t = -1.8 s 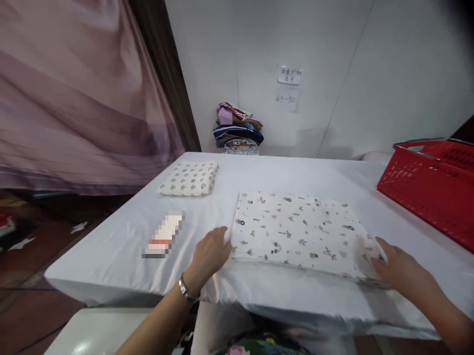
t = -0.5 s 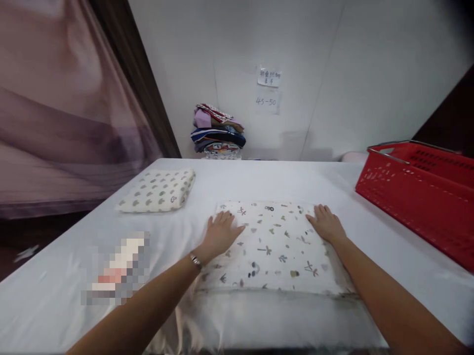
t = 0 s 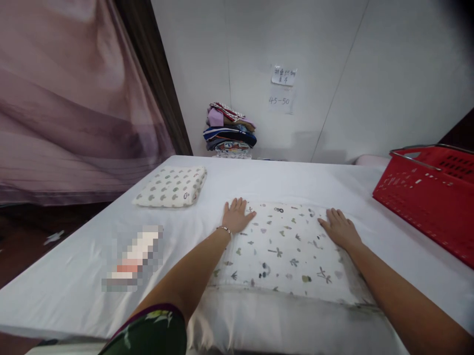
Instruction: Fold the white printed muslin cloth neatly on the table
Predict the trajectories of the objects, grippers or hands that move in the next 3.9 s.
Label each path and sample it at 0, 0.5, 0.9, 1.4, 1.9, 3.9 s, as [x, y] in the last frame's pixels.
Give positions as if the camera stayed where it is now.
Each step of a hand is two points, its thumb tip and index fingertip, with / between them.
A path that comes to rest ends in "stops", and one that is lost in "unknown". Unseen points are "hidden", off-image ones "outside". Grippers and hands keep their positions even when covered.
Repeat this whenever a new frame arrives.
white printed muslin cloth: [285, 248] [287, 247] [291, 248] [298, 249] [300, 248] [280, 247]
left hand: [254, 212]/[246, 201] [255, 212]/[246, 201] [255, 213]/[247, 201] [242, 201]/[238, 195] [217, 240]/[218, 245] [224, 248]/[214, 239]
right hand: [322, 220]/[327, 211] [273, 216]/[276, 205] [265, 216]/[270, 204] [266, 238]/[270, 222] [268, 240]/[271, 224] [388, 283]/[392, 297]

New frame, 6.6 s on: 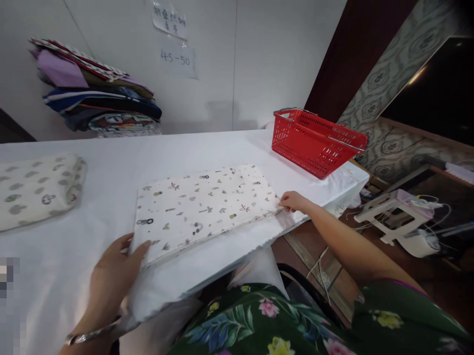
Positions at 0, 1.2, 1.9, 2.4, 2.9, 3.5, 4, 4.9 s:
white printed muslin cloth: [207, 207] [209, 206] [207, 207] [208, 208] [213, 208] [221, 211] [219, 209] [224, 204]
right hand: [280, 205]/[281, 204] [278, 202]/[282, 202] [274, 194]/[271, 185] [245, 184]/[250, 176] [245, 178]/[249, 170] [245, 180]/[247, 172] [244, 178]/[247, 170] [222, 182]/[224, 174]

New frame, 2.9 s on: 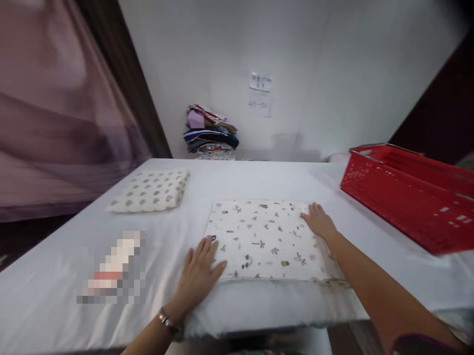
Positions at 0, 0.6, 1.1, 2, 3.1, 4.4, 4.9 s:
white printed muslin cloth: [265, 239] [271, 243] [269, 241] [276, 237] [279, 252] stops
left hand: [220, 263]/[217, 244] [243, 215]/[238, 205] [252, 210]/[244, 200] [256, 209]/[249, 200] [191, 287]/[196, 283] [192, 289]/[194, 286] [188, 288]/[192, 283]
right hand: [303, 214]/[308, 206] [303, 216]/[305, 207] [301, 214]/[307, 205] [278, 213]/[281, 203] [209, 286]/[208, 278] [200, 284]/[200, 280] [203, 275]/[202, 278]

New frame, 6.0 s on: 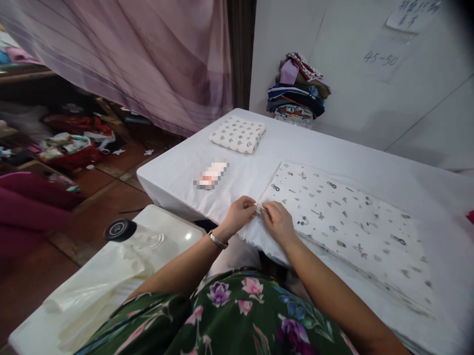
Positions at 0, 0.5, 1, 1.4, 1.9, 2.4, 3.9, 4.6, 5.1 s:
white printed muslin cloth: [342, 225] [338, 219] [336, 217] [335, 218] [334, 217] [335, 217] [334, 215] [333, 212] [329, 208]
left hand: [257, 207]/[255, 205] [259, 208]/[257, 205] [260, 207]/[261, 203] [284, 219]/[285, 219] [283, 214]/[285, 214] [281, 218]/[285, 219] [290, 225]/[293, 222] [289, 225]/[296, 222] [292, 225]/[298, 223]
right hand: [263, 210]/[261, 210] [284, 224]/[276, 218] [313, 238]/[306, 232] [317, 233]/[311, 229] [320, 240]/[308, 237] [311, 238]/[308, 236] [310, 236]/[306, 236] [310, 236]/[303, 228] [363, 266]/[354, 253]

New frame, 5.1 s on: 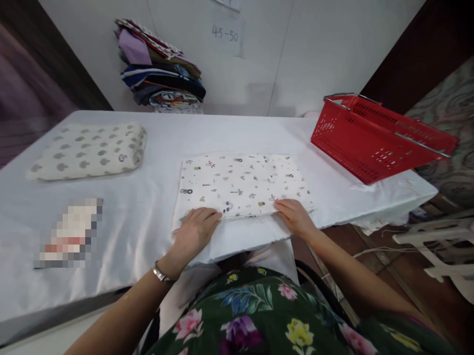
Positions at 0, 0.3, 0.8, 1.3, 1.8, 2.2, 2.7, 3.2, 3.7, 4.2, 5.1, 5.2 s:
left hand: [218, 222]/[224, 216] [241, 220]/[244, 214] [242, 213]/[244, 211] [244, 216]/[246, 210] [250, 211]/[252, 209] [250, 213]/[252, 213] [251, 210]/[252, 210] [250, 208]/[250, 208] [250, 213]/[257, 210] [254, 215]/[254, 215] [260, 211]/[261, 209] [259, 211]/[264, 207]
right hand: [279, 212]/[272, 207] [297, 211]/[292, 205] [297, 206]/[292, 204] [294, 209]/[288, 205] [291, 207]/[285, 204] [289, 209]/[283, 208] [291, 210]/[284, 206] [291, 211]/[285, 209] [291, 212]/[287, 212] [293, 212]/[288, 212] [285, 213]/[280, 210] [284, 212]/[279, 211]

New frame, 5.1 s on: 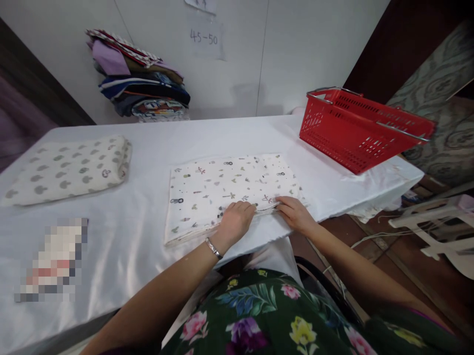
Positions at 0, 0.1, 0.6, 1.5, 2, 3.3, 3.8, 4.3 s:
right hand: [279, 212]/[275, 210] [278, 211]/[274, 211] [282, 214]/[276, 212] [301, 197]/[306, 202] [303, 194]/[307, 195] [308, 193]/[311, 198] [306, 197]/[311, 202] [305, 197]/[308, 199]

